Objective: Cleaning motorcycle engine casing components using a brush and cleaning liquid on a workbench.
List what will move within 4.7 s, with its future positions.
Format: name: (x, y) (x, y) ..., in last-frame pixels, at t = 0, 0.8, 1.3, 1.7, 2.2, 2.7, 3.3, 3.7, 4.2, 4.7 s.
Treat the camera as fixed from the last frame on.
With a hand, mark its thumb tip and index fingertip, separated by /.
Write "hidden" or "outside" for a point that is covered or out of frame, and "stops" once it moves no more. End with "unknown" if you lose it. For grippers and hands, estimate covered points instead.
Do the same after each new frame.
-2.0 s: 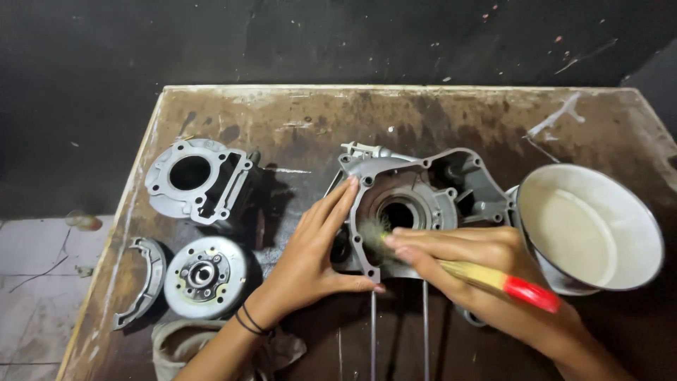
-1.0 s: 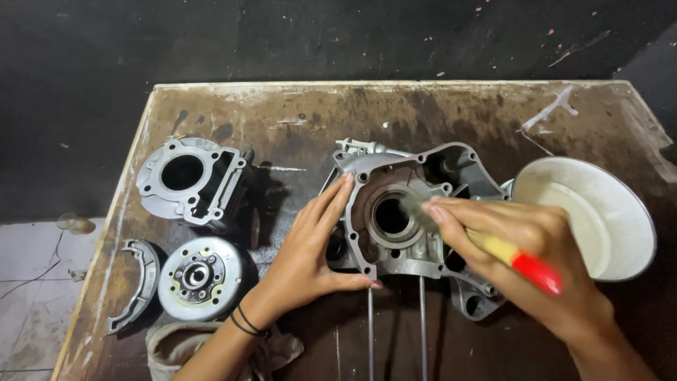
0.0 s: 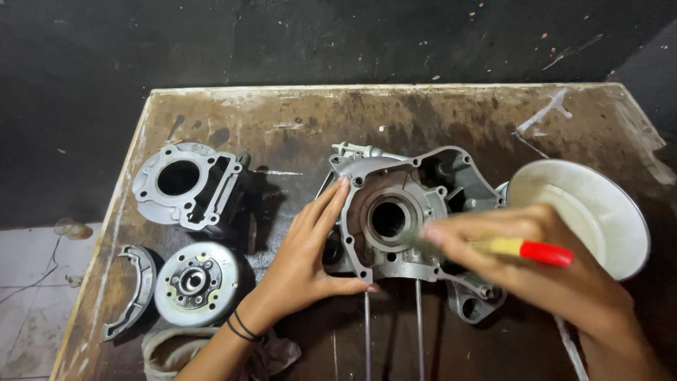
paintbrush with red-tipped wooden handle: (487, 246) (520, 268) (531, 290) (510, 286) (543, 218) (566, 181) (533, 203) (511, 204) (583, 177) (626, 183)
right hand: (445, 243)/(436, 240) (456, 264)/(443, 250) (479, 271)/(465, 262) (607, 254)/(581, 239) (524, 201)/(513, 181) (513, 182)/(499, 168) (491, 199)/(472, 198) (489, 195)/(473, 187) (566, 174)/(564, 175) (565, 173)/(557, 144)

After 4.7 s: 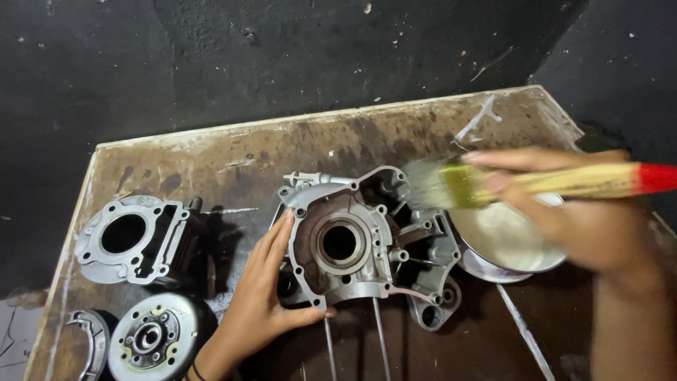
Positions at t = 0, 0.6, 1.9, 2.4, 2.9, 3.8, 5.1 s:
paintbrush with red-tipped wooden handle: (534, 184) (420, 194) (422, 205) (435, 196) (430, 200) (436, 197) (475, 253)
left hand: (329, 314)/(289, 214) (330, 314)/(288, 213) (332, 318)/(295, 217) (332, 313)/(305, 230) (333, 313)/(305, 242) stops
right hand: (485, 180)/(476, 155) (399, 205)/(412, 188) (416, 225)/(413, 197) (423, 198)/(432, 186) (432, 213)/(431, 197) (430, 212)/(426, 206) (465, 274)/(435, 251)

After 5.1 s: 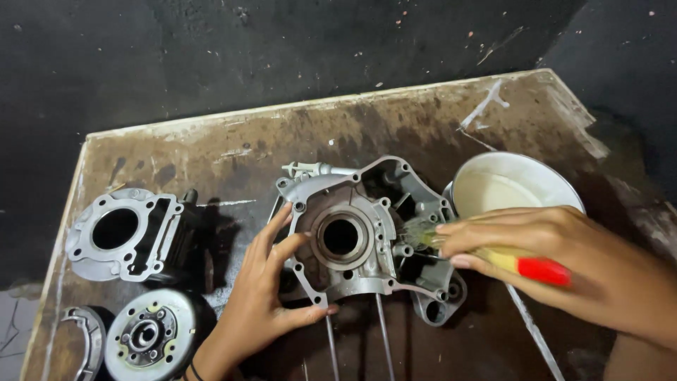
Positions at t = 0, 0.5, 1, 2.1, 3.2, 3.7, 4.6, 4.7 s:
paintbrush with red-tipped wooden handle: (481, 252) (455, 250) (460, 241) (400, 281) (399, 282) (387, 269) (389, 257) (391, 262)
left hand: (330, 312)/(304, 235) (330, 308)/(304, 231) (328, 307)/(303, 230) (331, 309)/(305, 238) (329, 309)/(294, 209) (331, 310)/(297, 211) (331, 310)/(286, 207) (332, 309)/(285, 206)
right hand: (470, 273)/(439, 249) (463, 270)/(435, 252) (454, 266)/(432, 246) (395, 297)/(369, 275) (379, 297)/(369, 288) (365, 286)/(352, 276) (364, 286)/(343, 261) (367, 290)/(344, 267)

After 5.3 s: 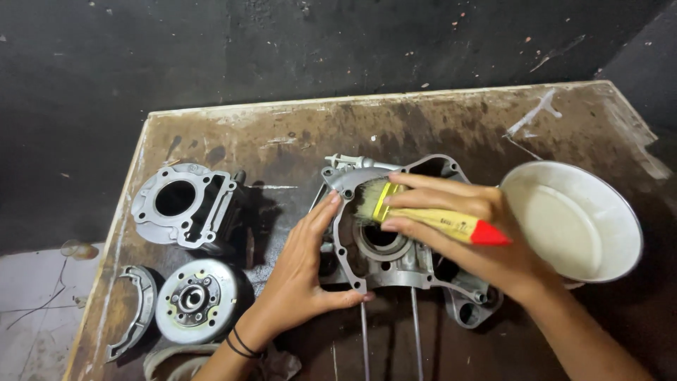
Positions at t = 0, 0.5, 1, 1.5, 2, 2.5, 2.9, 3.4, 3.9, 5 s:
paintbrush with red-tipped wooden handle: (428, 216) (432, 248) (434, 263) (441, 269) (450, 302) (463, 292) (463, 275) (460, 297) (475, 270) (420, 248)
right hand: (399, 239)/(392, 218) (403, 269)/(393, 254) (404, 286)/(395, 273) (415, 292)/(407, 282) (424, 310)/(420, 297) (434, 304)/(430, 296) (433, 297)/(426, 293) (435, 307)/(428, 292) (429, 262)/(425, 240) (386, 242)/(379, 220)

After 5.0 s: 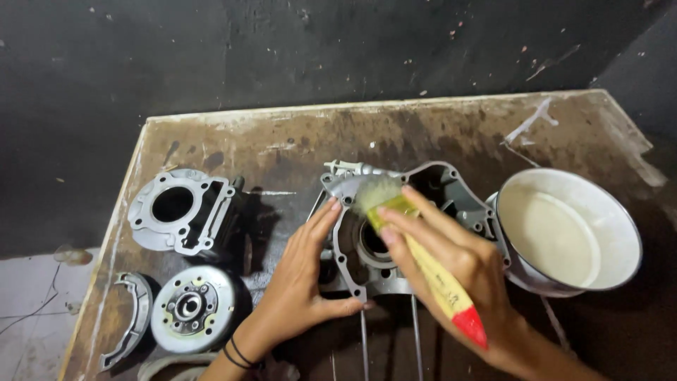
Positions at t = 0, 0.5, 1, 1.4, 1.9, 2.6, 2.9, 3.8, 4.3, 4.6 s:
paintbrush with red-tipped wooden handle: (421, 256) (431, 260) (421, 281) (433, 252) (434, 264) (423, 267) (436, 252) (419, 278) (434, 276) (431, 295)
right hand: (387, 250)/(380, 228) (397, 247)/(392, 223) (400, 249)/(393, 226) (400, 246)/(389, 223) (406, 242)/(397, 219) (398, 260)/(384, 236) (402, 246)/(388, 217) (391, 251)/(384, 229) (399, 258)/(385, 239) (394, 297)/(378, 278)

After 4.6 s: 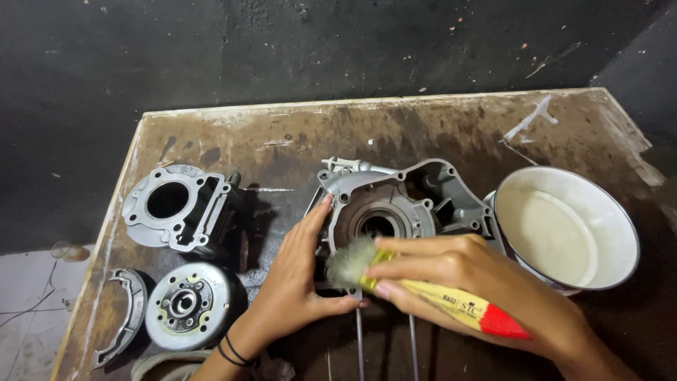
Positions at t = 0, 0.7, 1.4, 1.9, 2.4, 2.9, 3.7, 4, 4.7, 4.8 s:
paintbrush with red-tipped wooden handle: (425, 291) (442, 286) (435, 284) (444, 238) (433, 249) (467, 256) (478, 275) (480, 277) (456, 260) (477, 256)
right hand: (388, 293)/(372, 274) (398, 288)/(385, 274) (403, 276)/(390, 263) (395, 244)/(378, 217) (385, 248)/(370, 231) (414, 257)/(400, 238) (434, 283)/(406, 250) (440, 280)/(409, 249) (423, 256)/(401, 215) (428, 254)/(406, 213)

